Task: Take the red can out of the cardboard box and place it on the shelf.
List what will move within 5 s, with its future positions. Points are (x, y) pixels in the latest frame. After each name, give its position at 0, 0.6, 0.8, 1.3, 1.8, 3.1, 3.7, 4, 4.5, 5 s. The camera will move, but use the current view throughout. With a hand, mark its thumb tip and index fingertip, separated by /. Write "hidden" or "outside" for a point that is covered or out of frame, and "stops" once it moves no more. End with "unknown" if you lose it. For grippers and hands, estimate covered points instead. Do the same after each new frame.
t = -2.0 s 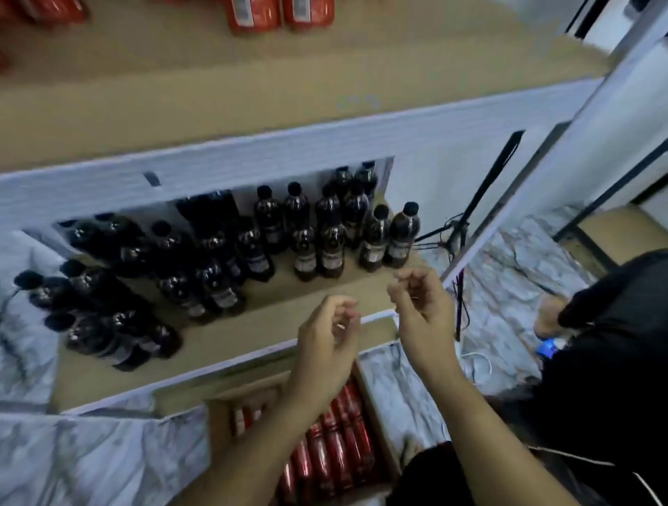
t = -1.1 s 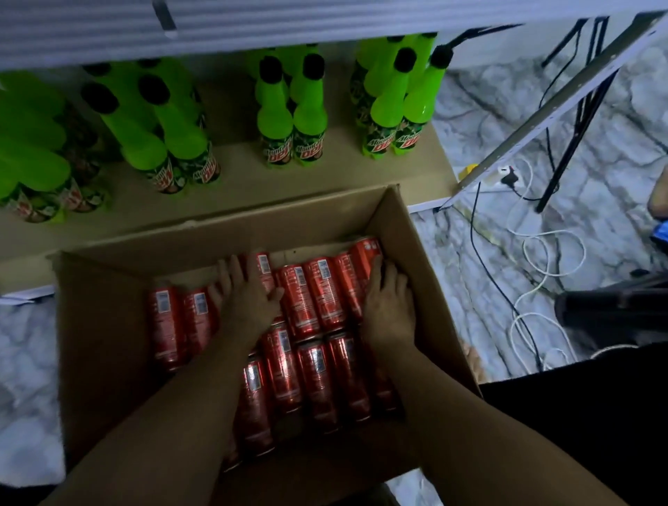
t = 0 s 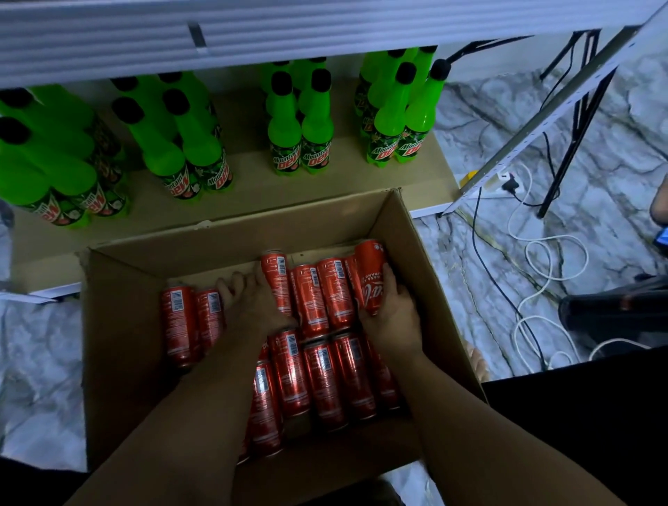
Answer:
red soda can: (276, 282) (262, 292) (265, 271) outside hidden hidden hidden hidden hidden hidden
red soda can: (371, 274) (383, 274) (373, 267) (500, 39) hidden hidden hidden hidden hidden hidden
left hand: (304, 319)/(255, 262) (269, 294)/(231, 278) (236, 254)/(221, 243) outside unknown
right hand: (361, 306)/(390, 260) (360, 285)/(391, 265) (356, 268)/(385, 246) outside unknown

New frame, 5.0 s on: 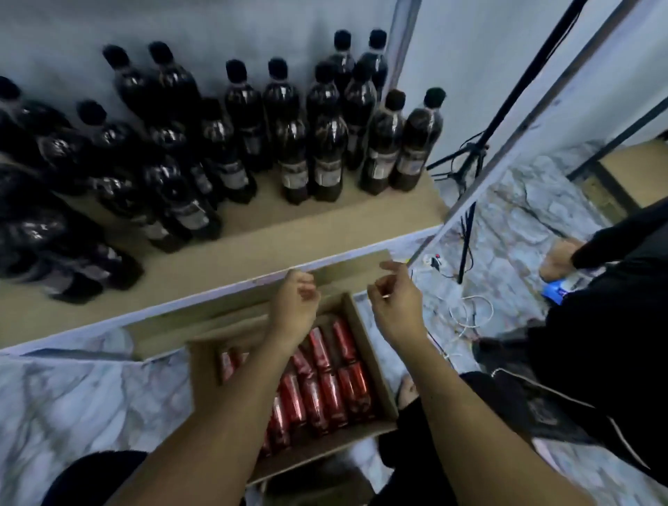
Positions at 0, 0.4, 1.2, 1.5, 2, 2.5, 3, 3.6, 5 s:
red soda can: (302, 362) (302, 362) (290, 363) (286, 379) (259, 335) hidden hidden hidden outside
red soda can: (319, 348) (319, 348) (315, 353) (313, 367) (294, 321) (197, 67) hidden outside outside
left hand: (313, 297)/(315, 285) (300, 358)/(294, 352) (299, 362)/(282, 355) (292, 347)/(278, 338) (273, 297)/(267, 284) outside unknown
right hand: (373, 290)/(380, 270) (322, 350)/(330, 335) (319, 358)/(329, 341) (312, 346)/(319, 329) (297, 292)/(301, 269) outside unknown

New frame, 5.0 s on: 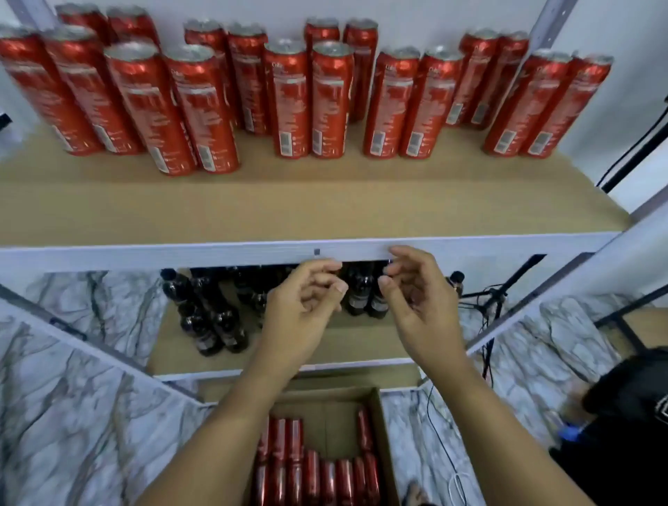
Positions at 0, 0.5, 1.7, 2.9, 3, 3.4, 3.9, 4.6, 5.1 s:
red soda can: (312, 477) (312, 477) (313, 484) (314, 406) (322, 392) (410, 262) (477, 146) (475, 138) (470, 141)
red soda can: (329, 483) (329, 483) (328, 484) (359, 418) (368, 400) (458, 277) (528, 150) (520, 139) (515, 139)
left hand: (338, 286)/(338, 269) (313, 429)/(314, 417) (319, 483)/(310, 453) (325, 410)/(304, 383) (342, 384)/(325, 358) (456, 231)/(432, 205) (535, 108)/(506, 86) (504, 162)/(478, 114) (489, 182)/(464, 138)
right hand: (385, 279)/(391, 252) (359, 425)/(358, 411) (324, 495)/(335, 453) (359, 431)/(364, 398) (363, 409)/(370, 375) (452, 268)/(461, 228) (535, 133)/(551, 94) (507, 164)/(550, 113) (505, 166)/(546, 125)

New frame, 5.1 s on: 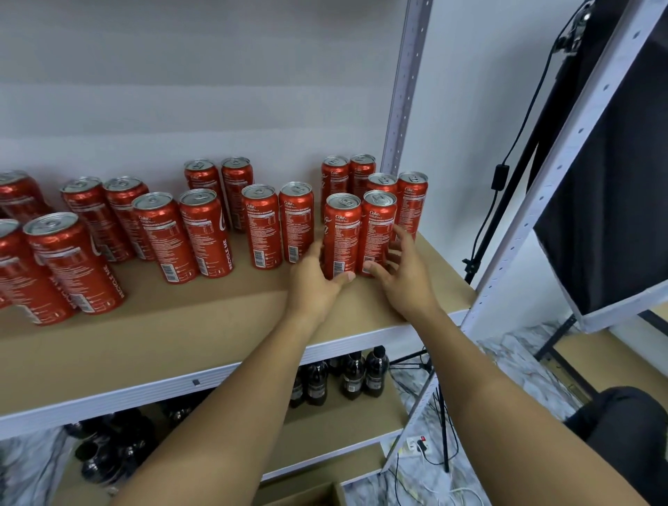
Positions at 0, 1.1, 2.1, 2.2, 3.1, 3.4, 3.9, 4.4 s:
red soda can: (342, 237) hidden hidden hidden hidden (356, 233) stops
red soda can: (377, 233) hidden hidden hidden hidden (395, 227) stops
red soda can: outside outside outside outside outside outside (48, 402) (98, 301)
red soda can: outside outside outside outside outside outside (138, 386) (153, 293)
left hand: (356, 276)/(332, 239) outside outside outside outside/(236, 500) (193, 492)/(190, 460) outside/(42, 322) (76, 274)/(73, 239)
right hand: (365, 261)/(391, 224) outside outside outside outside/(270, 497) (227, 504)/(244, 459) (128, 377)/(145, 323) (140, 278)/(150, 242)

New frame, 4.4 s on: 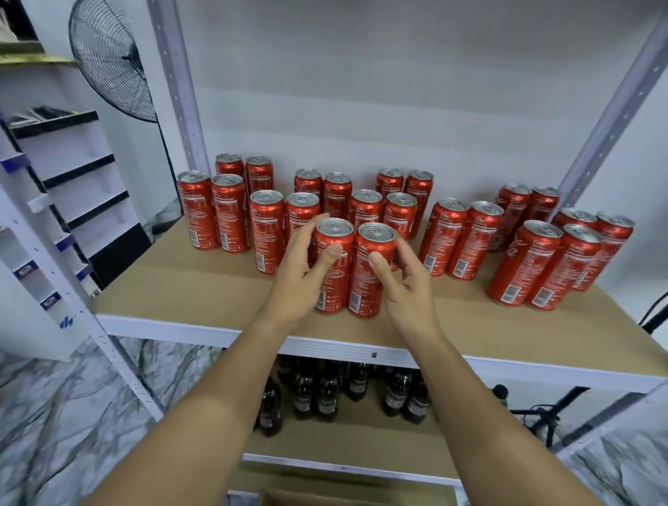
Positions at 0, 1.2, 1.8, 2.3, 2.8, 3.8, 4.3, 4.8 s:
red soda can: (333, 265) (335, 252) stops
red soda can: outside outside outside outside outside outside outside (381, 434)
red soda can: outside outside outside outside outside outside outside (423, 441)
left hand: (340, 240)/(328, 213) (345, 275)/(318, 240) (349, 393)/(341, 377) outside outside outside outside (393, 435)/(377, 402)
right hand: (373, 255)/(379, 228) (357, 276)/(385, 238) (368, 394)/(377, 374) outside outside outside outside (402, 439)/(422, 408)

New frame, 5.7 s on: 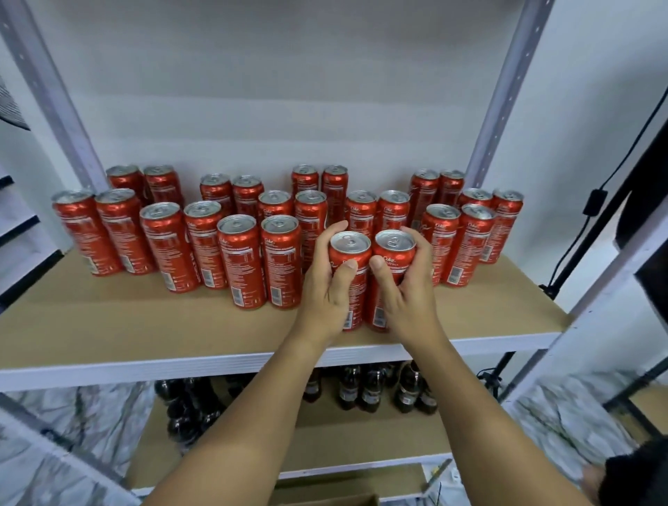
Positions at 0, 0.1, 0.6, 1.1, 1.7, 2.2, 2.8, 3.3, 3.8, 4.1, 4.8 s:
red soda can: (350, 280) (351, 276) (352, 259) (350, 258) (357, 257) stops
red soda can: (390, 279) (391, 274) (388, 258) (388, 258) (394, 258) stops
red soda can: outside outside outside outside outside outside outside outside outside outside (201, 500)
red soda can: outside outside outside outside outside outside outside outside outside outside (268, 473)
left hand: (353, 253)/(346, 224) (352, 254)/(347, 224) (355, 237)/(352, 221) (365, 276)/(337, 250) (347, 333)/(342, 319) (284, 501)/(284, 488) outside outside outside outside (228, 470)/(207, 437)
right hand: (376, 255)/(400, 230) (376, 251)/(400, 227) (373, 238)/(402, 217) (372, 282)/(401, 254) (383, 326)/(403, 305) (358, 492)/(362, 474) outside outside outside outside (265, 463)/(280, 434)

